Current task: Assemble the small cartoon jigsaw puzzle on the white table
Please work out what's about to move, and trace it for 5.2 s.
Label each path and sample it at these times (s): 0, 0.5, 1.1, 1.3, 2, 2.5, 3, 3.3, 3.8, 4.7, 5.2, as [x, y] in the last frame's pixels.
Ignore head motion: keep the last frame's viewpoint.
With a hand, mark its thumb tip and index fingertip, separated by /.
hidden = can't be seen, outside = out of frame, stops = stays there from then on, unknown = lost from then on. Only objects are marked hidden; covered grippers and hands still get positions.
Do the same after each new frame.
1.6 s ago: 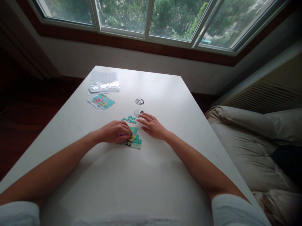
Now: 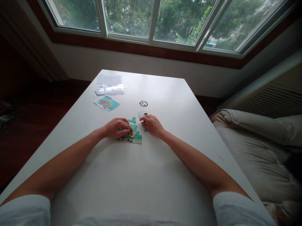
teal jigsaw piece: [134, 119] [135, 118] [139, 119] [140, 120] [139, 128] [139, 128] [139, 128] [139, 129] [139, 130] hidden hidden
left hand: [130, 132]/[133, 134] [130, 132]/[132, 134] [130, 132]/[132, 134] [130, 131]/[132, 134] [129, 136]/[134, 134] [128, 135]/[134, 134] [129, 136]/[136, 133] [132, 140]/[138, 140] [132, 142]/[138, 141] [132, 143]/[138, 143] [132, 149]/[139, 141]
right hand: [143, 123]/[140, 122] [139, 120]/[135, 118] [141, 120]/[138, 119] [141, 121]/[140, 120] [140, 128]/[140, 128] [140, 129]/[140, 129] [139, 129]/[140, 129] [140, 129]/[140, 129] [139, 129]/[140, 129] [140, 123]/[138, 120] [140, 123]/[140, 121]

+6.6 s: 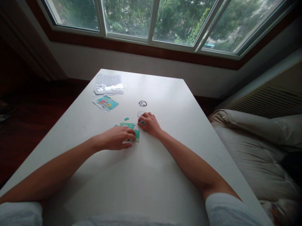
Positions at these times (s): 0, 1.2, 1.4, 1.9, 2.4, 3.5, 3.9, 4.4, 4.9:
teal jigsaw piece: [126, 119] [139, 121] [139, 120] [137, 124] [138, 124] [141, 125] stops
left hand: [131, 145]/[137, 141] [131, 131]/[135, 128] [131, 134]/[136, 129] [130, 132]/[134, 129] [130, 133]/[135, 130] [132, 135]/[137, 129] stops
right hand: [139, 123]/[139, 122] [140, 123]/[139, 123] [141, 121]/[137, 118] [138, 124]/[138, 124] [137, 124]/[137, 123] [146, 124]/[144, 122] [145, 122]/[145, 121] [146, 120]/[145, 118] [146, 119]/[146, 118]

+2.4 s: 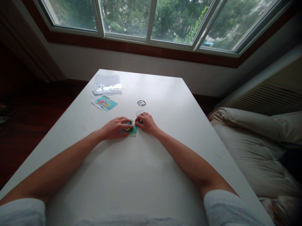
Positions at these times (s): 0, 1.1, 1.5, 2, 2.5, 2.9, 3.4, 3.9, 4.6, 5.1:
teal jigsaw piece: hidden [143, 121] [144, 120] [143, 118] [144, 118] [137, 123] [143, 120] [143, 121] [143, 121] hidden
left hand: [129, 132]/[133, 129] [130, 134]/[135, 128] [130, 135]/[135, 129] [130, 135]/[136, 129] [130, 136]/[136, 129] [131, 137]/[137, 129] [130, 137]/[136, 130] [130, 134]/[136, 129] [137, 145]/[140, 134] [139, 148]/[141, 136]
right hand: [136, 124]/[136, 122] [144, 123]/[143, 121] [144, 121]/[143, 120] [145, 119]/[143, 117] [144, 118]/[144, 118] [139, 123]/[138, 123] [146, 119]/[144, 118] [157, 122]/[154, 120] [153, 122]/[154, 122] [141, 123]/[140, 122]

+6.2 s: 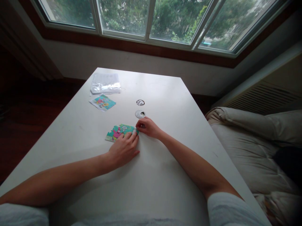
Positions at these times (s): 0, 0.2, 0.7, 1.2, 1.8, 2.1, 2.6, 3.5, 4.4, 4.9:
partly assembled cartoon jigsaw puzzle: [121, 133] [121, 133] [122, 134] [123, 134] [124, 135] [125, 135] [128, 136] [130, 135] stops
teal jigsaw piece: hidden hidden hidden hidden hidden hidden [142, 122] [141, 120] [138, 128] [139, 127]
left hand: [139, 151]/[139, 137] [138, 151]/[139, 137] [137, 151]/[138, 142] [135, 146]/[138, 139] [135, 144]/[138, 138] [136, 144]/[138, 138] [131, 141]/[132, 135] [132, 141]/[136, 135] stops
right hand: [138, 128]/[137, 128] [138, 129]/[138, 128] [138, 129]/[138, 129] [144, 122]/[142, 122] [140, 128]/[139, 128] [143, 123]/[139, 121] [143, 125]/[143, 123] [142, 120]/[140, 122] [139, 127]/[138, 127] [139, 127]/[140, 126]

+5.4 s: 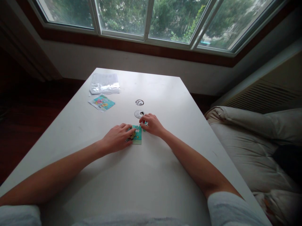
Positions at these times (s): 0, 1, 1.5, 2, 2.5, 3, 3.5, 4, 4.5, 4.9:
partly assembled cartoon jigsaw puzzle: [129, 134] [130, 134] [131, 134] [131, 135] [132, 134] [133, 134] stops
left hand: [132, 141]/[136, 131] [136, 139]/[138, 129] [136, 138]/[139, 130] [136, 138]/[139, 130] [137, 135]/[140, 129] [137, 136]/[140, 132] [138, 137]/[141, 133] [138, 137]/[141, 134] [139, 139]/[143, 132] [139, 138]/[143, 131]
right hand: [141, 125]/[140, 124] [141, 127]/[140, 126] [144, 124]/[141, 124] [147, 128]/[146, 126] [146, 131]/[146, 128] [145, 128]/[144, 126] [143, 129]/[144, 129] [143, 129]/[144, 129] [144, 129]/[144, 130] [145, 130]/[144, 130]

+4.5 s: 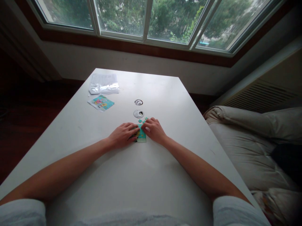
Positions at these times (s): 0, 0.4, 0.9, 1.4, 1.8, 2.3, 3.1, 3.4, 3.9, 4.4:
partly assembled cartoon jigsaw puzzle: [134, 133] [134, 133] [134, 133] [134, 134] [135, 133] [137, 133] [142, 133] [143, 133] [146, 133] [150, 136]
left hand: [137, 137]/[141, 131] [138, 137]/[142, 130] [138, 139]/[142, 131] [139, 140]/[142, 131] [140, 141]/[143, 130] [138, 137]/[138, 134] [138, 142]/[143, 137] [139, 143]/[141, 140] [139, 144]/[143, 140] [141, 151]/[148, 142]
right hand: [143, 128]/[142, 129] [144, 129]/[142, 130] [145, 130]/[144, 130] [151, 122]/[150, 121] [152, 123]/[149, 121] [151, 123]/[149, 120] [153, 123]/[154, 122] [154, 121]/[155, 122] [155, 121]/[153, 120] [153, 119]/[153, 117]

